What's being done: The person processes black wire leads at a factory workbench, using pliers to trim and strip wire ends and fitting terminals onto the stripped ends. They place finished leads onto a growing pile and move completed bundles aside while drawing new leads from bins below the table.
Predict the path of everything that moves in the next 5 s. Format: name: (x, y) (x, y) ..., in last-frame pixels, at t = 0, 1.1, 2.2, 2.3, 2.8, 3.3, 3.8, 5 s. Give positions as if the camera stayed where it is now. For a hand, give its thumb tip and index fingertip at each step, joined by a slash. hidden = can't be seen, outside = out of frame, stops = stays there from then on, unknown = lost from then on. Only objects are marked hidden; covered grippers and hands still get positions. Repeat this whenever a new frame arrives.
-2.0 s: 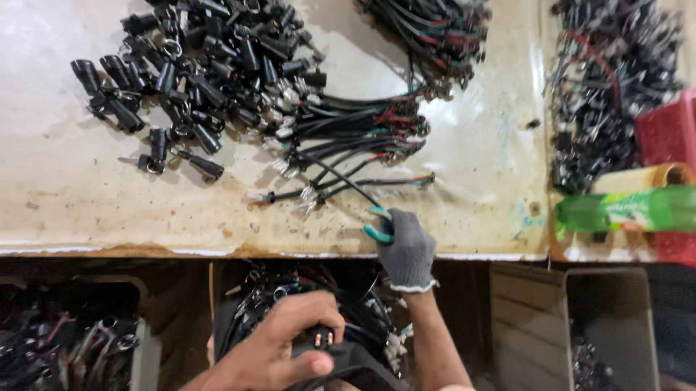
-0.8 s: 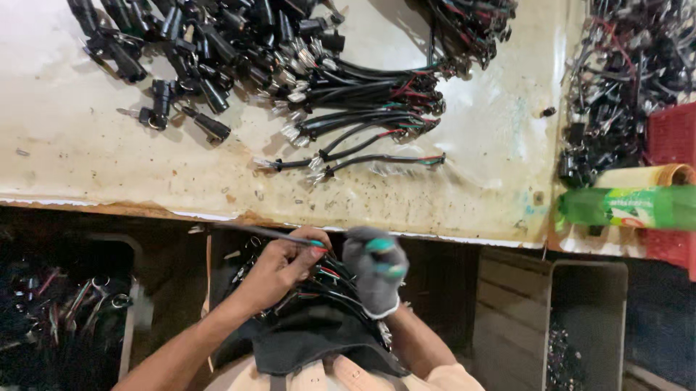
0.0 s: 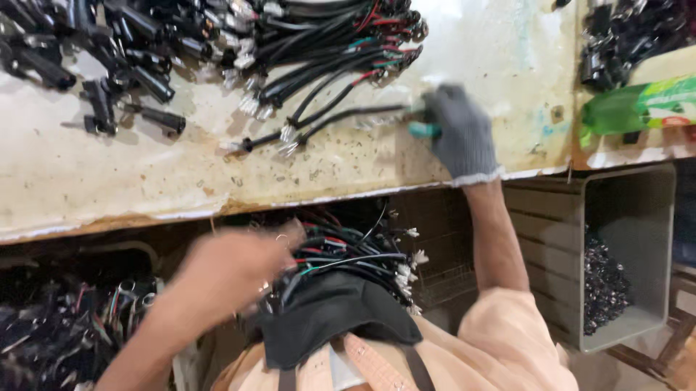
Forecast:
teal-handled pliers: (422, 122) (388, 244) (355, 117) (350, 138) (329, 167) (355, 207) (427, 202) (440, 200)
black wire lead: (348, 113) (296, 161) hidden hidden hidden hidden hidden hidden
black wire lead: (301, 124) (301, 124) (280, 121) (272, 125) (260, 145) (295, 153) (235, 211) (282, 189)
black key switch barrel: (162, 118) (314, 236) hidden hidden hidden hidden hidden hidden
black key switch barrel: (150, 84) (150, 84) (150, 84) (150, 84) (147, 106) (307, 211) (306, 215) (320, 234)
left hand: (280, 262)/(285, 241) (319, 241)/(326, 229) (288, 253)/(289, 231) (228, 178)/(237, 153) (168, 120)/(156, 91) (312, 214)/(319, 199) (314, 223)/(320, 207) (325, 250)/(337, 205)
right hand: (419, 122)/(417, 95) (359, 227)/(359, 225) (364, 114)/(367, 92) (358, 137)/(363, 117) (352, 170)/(351, 161) (335, 206)/(333, 199) (374, 204)/(377, 198) (411, 225)/(403, 221)

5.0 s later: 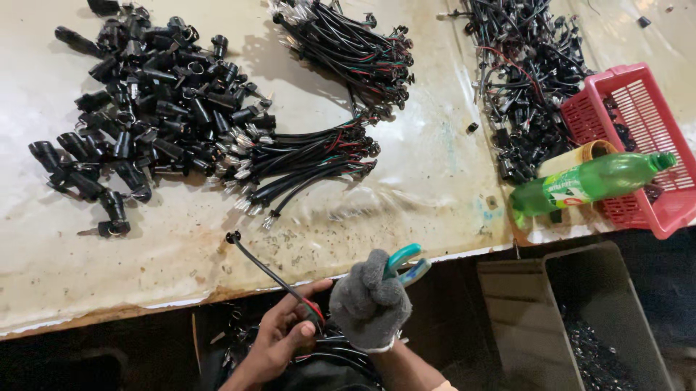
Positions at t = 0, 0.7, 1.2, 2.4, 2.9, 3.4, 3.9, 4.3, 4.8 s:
teal-handled pliers: (403, 266) (308, 214) (341, 222) (340, 218) (337, 248) (324, 264) (337, 262) (321, 352) (403, 305)
black wire lead: hidden (284, 219) (288, 216) (276, 219) (292, 221) (295, 226) (298, 230) (285, 249) (284, 263)
black wire lead: hidden (277, 206) (281, 208) (292, 211) stops
black key switch barrel: (113, 206) (113, 206) (131, 215) (276, 264) (276, 264) (274, 271) (268, 277) (299, 316) (302, 326)
left hand: (311, 328)/(322, 286) (210, 255)/(193, 218) (145, 204)/(121, 195) (295, 255)/(284, 249) (295, 258)/(285, 251) (289, 263)/(283, 259) (279, 281)/(278, 263) (314, 310)/(324, 305) (313, 332)/(314, 312)
right hand: (382, 289)/(377, 288) (309, 224)/(319, 203) (350, 236)/(344, 204) (349, 217)/(340, 202) (340, 243)/(341, 229) (332, 263)/(335, 255) (342, 265)/(344, 243) (320, 327)/(313, 318) (361, 316)/(370, 312)

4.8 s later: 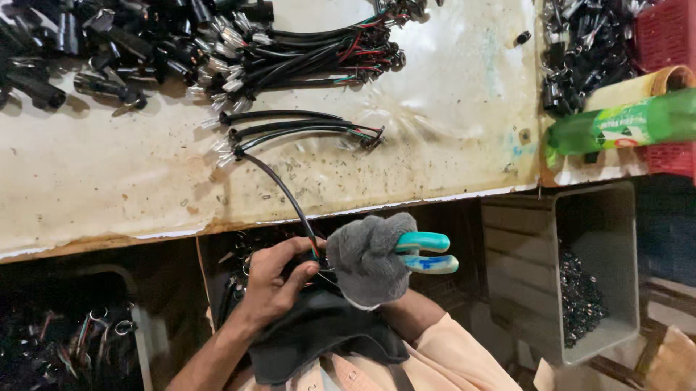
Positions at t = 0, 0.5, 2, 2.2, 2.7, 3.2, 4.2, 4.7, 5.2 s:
teal-handled pliers: (421, 252) (350, 156) (361, 166) (362, 164) (391, 148) (333, 191) (352, 246) (411, 212) (391, 189)
black wire lead: (285, 191) (348, 190) hidden hidden hidden hidden hidden hidden hidden
black wire lead: (302, 129) (302, 129) (302, 129) (302, 129) (302, 129) (278, 139) (275, 165) (255, 189) (262, 185)
black key switch barrel: hidden hidden hidden hidden hidden (84, 109) (298, 236) (297, 236) (309, 232)
left hand: (317, 265)/(318, 244) (332, 278)/(348, 226) (180, 112)/(156, 67) (178, 111)/(149, 67) (159, 136)/(148, 100) (100, 102)/(71, 67) (302, 245)/(308, 229) (305, 241)/(308, 224) (318, 251)/(308, 188)
right hand: (373, 261)/(383, 255) (371, 150)/(356, 132) (362, 162)/(368, 144) (368, 164)/(368, 143) (396, 139)/(402, 130) (343, 194)/(341, 175) (326, 240)/(326, 228) (348, 211)/(357, 213) (349, 204)/(356, 194)

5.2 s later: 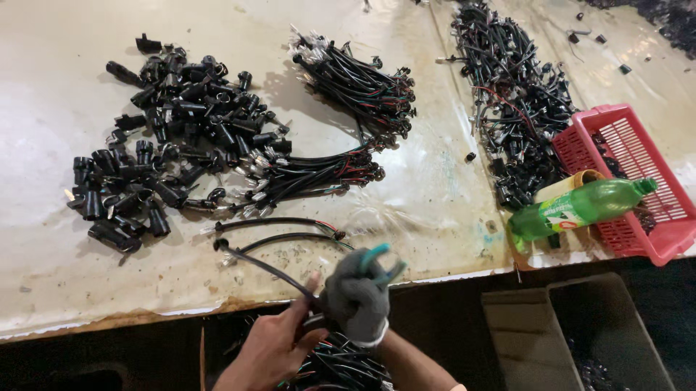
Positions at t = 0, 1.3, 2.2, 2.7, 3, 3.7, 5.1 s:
teal-handled pliers: (378, 266) (346, 252) (329, 283) (330, 347) (331, 318) (353, 253) (339, 277)
black wire lead: (280, 220) (280, 220) (292, 239) (278, 267) (258, 270) (318, 263) hidden
black key switch barrel: hidden hidden (289, 315) (300, 326) (296, 315) hidden hidden
left hand: (320, 337)/(311, 277) (202, 222)/(195, 192) (293, 319)/(298, 312) (302, 326)/(311, 318) (301, 321)/(304, 309) (311, 341)/(312, 295) (184, 255)/(172, 210)
right hand: (345, 280)/(351, 272) (354, 244)/(350, 230) (342, 284)/(337, 265) (318, 340)/(314, 329) (317, 309)/(320, 300) (343, 259)/(340, 246) (355, 280)/(347, 267)

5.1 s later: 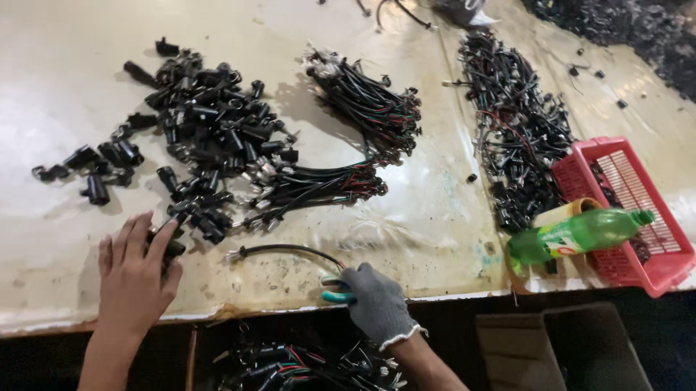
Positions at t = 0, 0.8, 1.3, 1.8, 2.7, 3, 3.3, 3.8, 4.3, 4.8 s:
teal-handled pliers: (337, 291) (346, 279) (342, 274) (345, 278) (367, 293) (325, 383) (341, 332) (418, 310) (419, 308) (390, 266)
black wire lead: (291, 249) (290, 241) (285, 239) (286, 240) (304, 248) (275, 278) (270, 265) (258, 278) (272, 295) (300, 290)
black key switch barrel: (169, 247) (157, 265) (238, 272) (242, 263) (282, 336) (297, 348) (303, 331) (301, 331) (316, 336) hidden
left hand: (184, 258)/(177, 213) (174, 256)/(158, 243) (251, 283)/(253, 253) (239, 277)/(241, 246) (289, 338)/(290, 325) (304, 345)/(317, 333) (309, 337)/(309, 326) (311, 335)/(314, 325) (323, 339)/(323, 321) (313, 367)/(325, 322)
right hand: (353, 295)/(346, 281) (343, 280)/(349, 261) (337, 273)/(346, 259) (341, 279)/(346, 256) (353, 300)/(348, 284) (325, 365)/(319, 347) (320, 328)/(318, 322) (364, 313)/(369, 308) (381, 315)/(389, 310) (361, 280)/(360, 271)

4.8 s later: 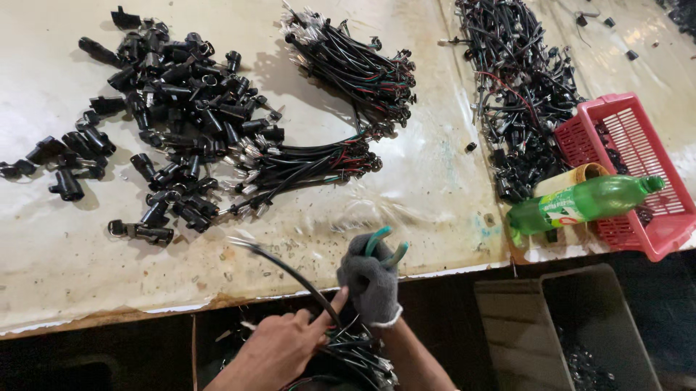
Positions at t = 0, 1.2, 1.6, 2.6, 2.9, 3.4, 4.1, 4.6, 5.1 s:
teal-handled pliers: (385, 247) (309, 236) (357, 229) (345, 265) (336, 263) (350, 267) (372, 280) (374, 241) (322, 211)
black wire lead: hidden (287, 224) (299, 224) (302, 236) (303, 237) (303, 247) (265, 256) (263, 256) (325, 313)
black wire lead: hidden (279, 228) (292, 223) (306, 229) (306, 229) (306, 229) (306, 229) (306, 229) (261, 226)
black key switch barrel: (155, 234) (155, 234) (182, 257) (270, 331) (261, 319) (287, 307) (292, 294) (286, 301) hidden
left hand: (313, 347)/(322, 303) (158, 201)/(144, 190) (200, 261)/(184, 236) (291, 345)/(290, 319) (282, 317)/(282, 316) (301, 317)/(307, 301) (315, 300)/(317, 286) (311, 303)/(313, 290) outside/(374, 311)
right hand: (355, 261)/(354, 252) (318, 246)/(317, 218) (367, 234)/(366, 210) (343, 268)/(351, 248) (346, 270)/(353, 255) (349, 271)/(353, 256) (342, 277)/(341, 270) (352, 252)/(347, 242) (320, 209)/(325, 196)

